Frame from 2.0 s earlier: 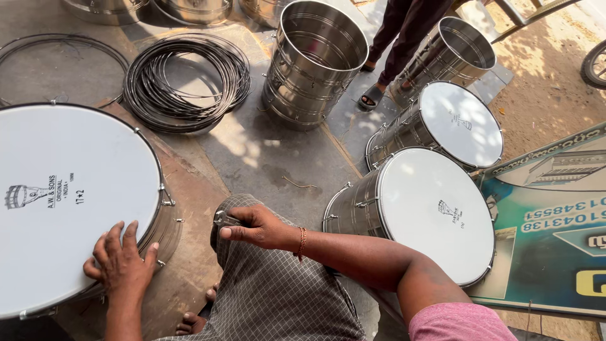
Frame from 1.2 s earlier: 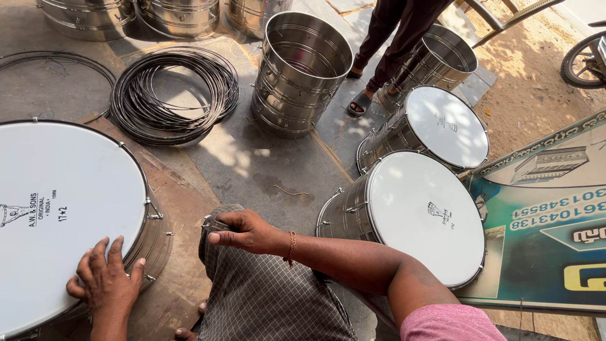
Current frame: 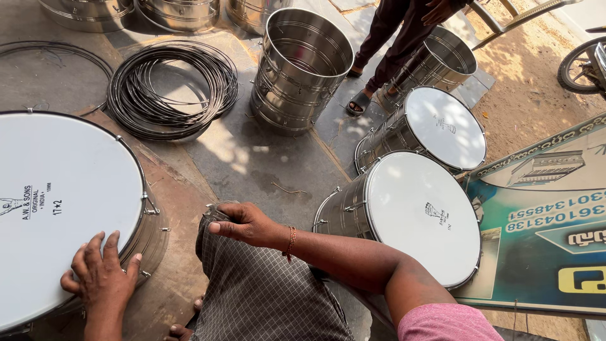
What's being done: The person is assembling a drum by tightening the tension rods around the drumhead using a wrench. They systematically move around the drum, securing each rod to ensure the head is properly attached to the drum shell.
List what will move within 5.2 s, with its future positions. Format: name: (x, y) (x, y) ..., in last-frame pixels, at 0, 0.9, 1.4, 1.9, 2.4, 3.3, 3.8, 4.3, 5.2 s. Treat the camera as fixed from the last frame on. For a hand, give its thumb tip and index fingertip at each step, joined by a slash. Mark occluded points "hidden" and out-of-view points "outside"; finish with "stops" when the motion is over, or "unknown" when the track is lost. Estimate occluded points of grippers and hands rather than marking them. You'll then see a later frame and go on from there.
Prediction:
large steel drum with white head: (59, 220) (52, 224) (59, 224) (24, 245) (16, 229) outside (39, 226) (60, 218) (1, 247)
small metal wrench: (215, 213) (221, 182) (232, 173) (250, 133) (255, 107) (187, 234) (173, 235) (234, 184) (189, 234)
left hand: (139, 262)/(117, 239) (144, 265)/(121, 244) (142, 213)/(123, 201) (154, 200)/(119, 185) (156, 188)/(125, 170) (154, 196)/(124, 174) (153, 194)/(125, 173) (151, 192)/(125, 169) (152, 198)/(124, 177)
right hand: (215, 229)/(225, 235) (222, 194)/(232, 204) (233, 177)/(237, 191) (254, 134)/(247, 140) (258, 106)/(256, 105) (192, 241)/(195, 238) (176, 238)/(180, 237) (237, 179)/(237, 181) (190, 236)/(195, 236)

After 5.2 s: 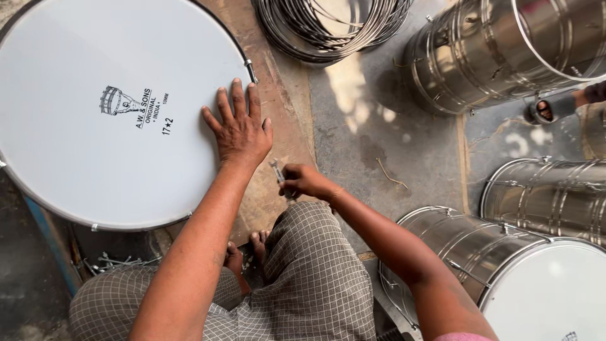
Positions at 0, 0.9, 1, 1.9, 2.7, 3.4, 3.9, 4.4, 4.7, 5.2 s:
large steel drum with white head: (121, 112) (127, 109) (128, 110) (140, 112) (187, 137) (170, 126) (165, 121) (111, 146) (107, 142) (107, 142)
small metal wrench: (281, 178) (285, 157) (281, 175) (281, 145) (292, 168) (227, 161) (252, 118) (276, 108) (468, 333) (317, 161)
left hand: (266, 123)/(250, 86) (265, 126)/(250, 88) (265, 124)/(251, 86) (268, 126)/(255, 88) (246, 159)/(225, 119) (150, 177)/(134, 170) (140, 178)/(139, 175) (229, 213)/(228, 219) (232, 218)/(230, 220) (247, 153)/(239, 152)
right hand: (282, 181)/(285, 182) (289, 159)/(294, 162) (283, 178)/(286, 180) (276, 153)/(283, 153) (302, 184)/(303, 179) (223, 170)/(233, 164) (251, 134)/(255, 130) (270, 114)/(271, 107) (435, 324)/(409, 315) (315, 165)/(318, 164)

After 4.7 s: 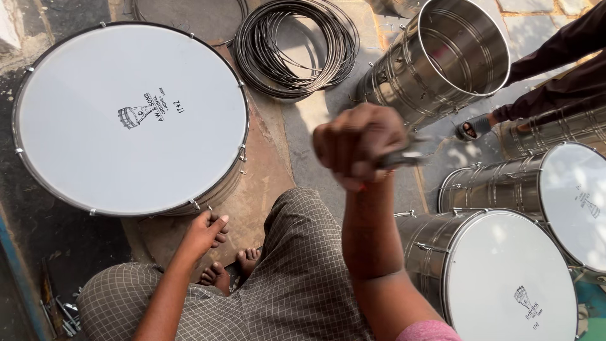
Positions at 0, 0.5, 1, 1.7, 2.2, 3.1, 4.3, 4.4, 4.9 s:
large steel drum with white head: (131, 120) (131, 120) (163, 110) (161, 114) (160, 113) (160, 117) (154, 122) stops
small metal wrench: (400, 157) (296, 157) (254, 188) (272, 171) (256, 189) (260, 192) (274, 154) (273, 176) (263, 174)
left hand: (225, 218)/(222, 223) (239, 150)/(232, 151) (273, 131)/(257, 100) (267, 134)/(254, 109) (267, 132)/(256, 107) (265, 132)/(255, 108) stops
right hand: (382, 159)/(368, 161) (295, 159)/(298, 160) (252, 185)/(249, 183) (273, 170)/(272, 171) (253, 177)/(247, 177) (257, 183)/(253, 184) (276, 155)/(278, 159) (272, 177)/(273, 179) (262, 174)/(257, 175)

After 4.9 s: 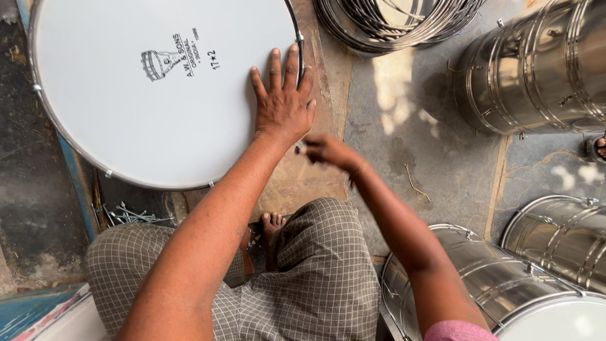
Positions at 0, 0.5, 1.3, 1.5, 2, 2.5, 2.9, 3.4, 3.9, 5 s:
small metal wrench: (302, 148) (312, 152) (319, 126) (312, 150) (301, 147) (305, 157) (286, 162) (284, 167) (320, 138) (317, 147)
right hand: (300, 149)/(296, 146) (312, 157)/(313, 158) (316, 128)/(321, 130) (313, 155)/(314, 158) (299, 148)/(296, 148) (308, 163)/(311, 164) (284, 150)/(282, 148) (284, 156)/(279, 152) (318, 148)/(320, 150) (317, 145)/(320, 149)

